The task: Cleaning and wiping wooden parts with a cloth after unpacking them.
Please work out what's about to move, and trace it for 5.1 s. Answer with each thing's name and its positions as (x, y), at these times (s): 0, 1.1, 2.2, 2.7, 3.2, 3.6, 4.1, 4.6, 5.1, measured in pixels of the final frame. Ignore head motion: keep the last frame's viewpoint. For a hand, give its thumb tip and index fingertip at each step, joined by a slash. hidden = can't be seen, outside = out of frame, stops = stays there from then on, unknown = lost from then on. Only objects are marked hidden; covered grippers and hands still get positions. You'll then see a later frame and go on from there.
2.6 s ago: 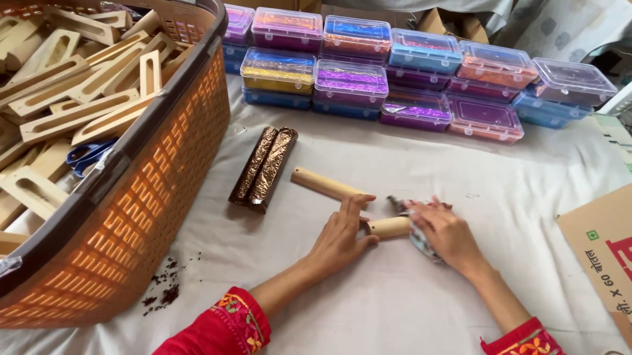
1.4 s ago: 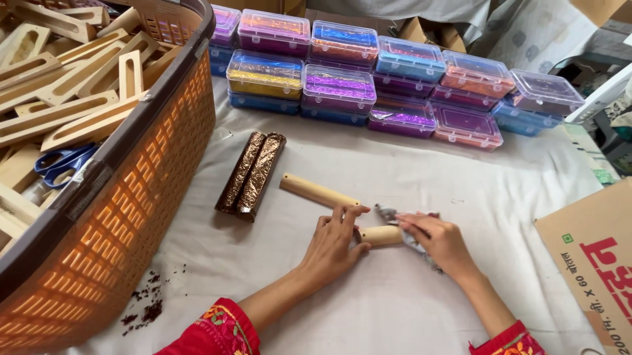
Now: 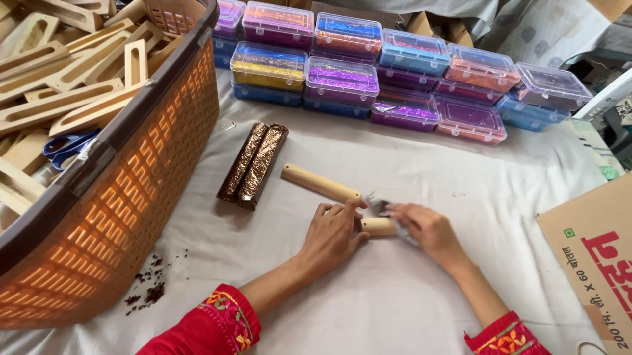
slotted wooden piece: (395, 227) (390, 220) (403, 221) (468, 208) stops
slotted wooden piece: (321, 185) (321, 185) (321, 185) (338, 190) (369, 201) (389, 224) (394, 218) stops
small patterned cloth: (397, 220) (406, 215) (387, 219) (456, 191) (398, 198) (403, 219) (410, 217) (420, 221) (415, 208)
left hand: (367, 237)/(360, 205) (370, 233)/(373, 225) (370, 230)/(367, 213) (375, 235)/(362, 203) (365, 232)/(357, 198) (367, 237)/(360, 201) (365, 236)/(361, 202) (366, 237)/(360, 213) (366, 234)/(358, 215)
right hand: (398, 219)/(395, 210) (402, 215)/(403, 207) (382, 236)/(383, 218) (450, 205)/(447, 187) (413, 212)/(407, 194) (403, 220)/(392, 205) (407, 215)/(399, 198) (412, 215)/(409, 202) (408, 214)/(403, 199)

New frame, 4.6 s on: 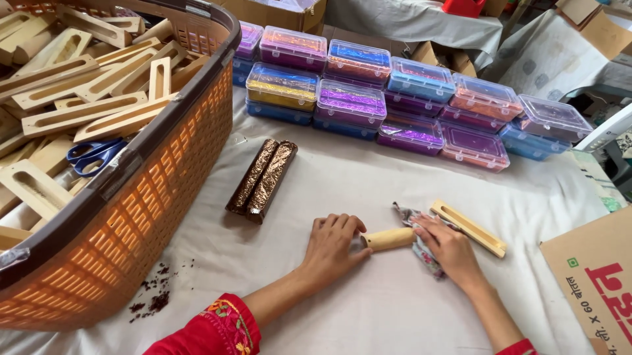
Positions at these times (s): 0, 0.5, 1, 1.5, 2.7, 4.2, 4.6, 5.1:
small patterned cloth: (422, 240) (417, 226) (417, 234) (411, 227) (409, 225) (381, 236) (401, 234) (392, 236)
left hand: (368, 253)/(362, 230) (368, 251)/(360, 231) (369, 252)/(360, 234) (369, 251)/(360, 234) (352, 240)/(366, 232) (375, 254)/(371, 225) stops
right hand: (413, 233)/(411, 220) (410, 232)/(405, 217) (412, 235)/(406, 223) (407, 237)/(401, 226) (403, 231)/(403, 215) (387, 250)/(384, 239) (394, 244)/(393, 234) (387, 248)/(388, 229)

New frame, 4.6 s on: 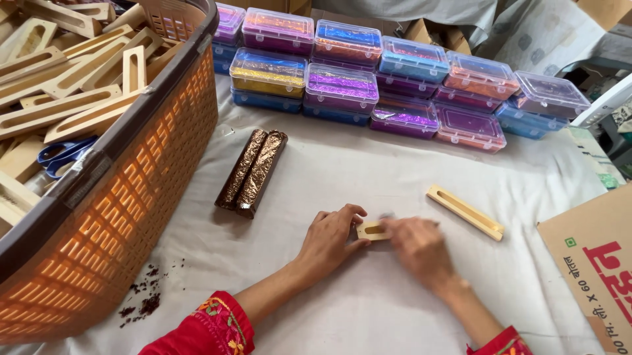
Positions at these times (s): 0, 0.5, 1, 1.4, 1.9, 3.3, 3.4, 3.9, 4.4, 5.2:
small patterned cloth: (395, 223) (386, 225) (383, 224) (381, 213) (410, 221) (396, 219) (407, 216) (407, 223) (406, 213) (406, 230)
left hand: (369, 243)/(360, 215) (367, 242)/(360, 217) (366, 241)/(359, 214) (365, 242)/(358, 214) (363, 235)/(362, 222) (365, 244)/(354, 222) (366, 243)/(356, 223) (363, 231)/(353, 231) (363, 242)/(359, 224) (361, 238)/(355, 221)
right hand: (389, 233)/(388, 223) (382, 237)/(382, 218) (381, 238)/(386, 228) (375, 242)/(374, 218) (398, 227)/(407, 216) (392, 227)/(382, 210) (399, 221)/(393, 206) (398, 227)/(407, 220) (396, 224)/(402, 205) (400, 225)/(403, 219)

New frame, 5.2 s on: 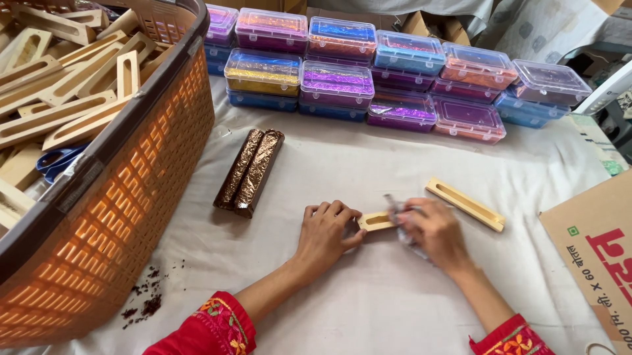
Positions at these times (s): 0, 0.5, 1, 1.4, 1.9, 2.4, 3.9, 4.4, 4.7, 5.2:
slotted wooden piece: (465, 204) (465, 204) (465, 204) (465, 204) (466, 206) (465, 211) (397, 224) (392, 224) stops
slotted wooden piece: (393, 218) (395, 220) (394, 219) (393, 222) (387, 210) (381, 202) (392, 204) (388, 204) (391, 207) (391, 212)
small patterned cloth: (408, 226) (412, 228) (414, 229) (396, 225) (447, 213) (446, 214) (400, 211) (409, 210) (396, 221) (412, 219)
left hand: (362, 234)/(356, 218) (362, 235)/(357, 217) (365, 239)/(356, 220) (362, 238)/(357, 218) (361, 228)/(347, 213) (352, 220)/(344, 201) (368, 233)/(362, 224) (373, 244)/(367, 215) (377, 245)/(363, 206) (372, 246)/(365, 212)
right hand: (402, 221)/(405, 215) (406, 216)/(411, 215) (407, 214)/(410, 211) (392, 225)/(397, 220) (445, 198)/(455, 188) (445, 201)/(450, 190) (399, 218)/(403, 199) (385, 232)/(389, 195) (382, 241)/(379, 214) (396, 219)/(394, 201)

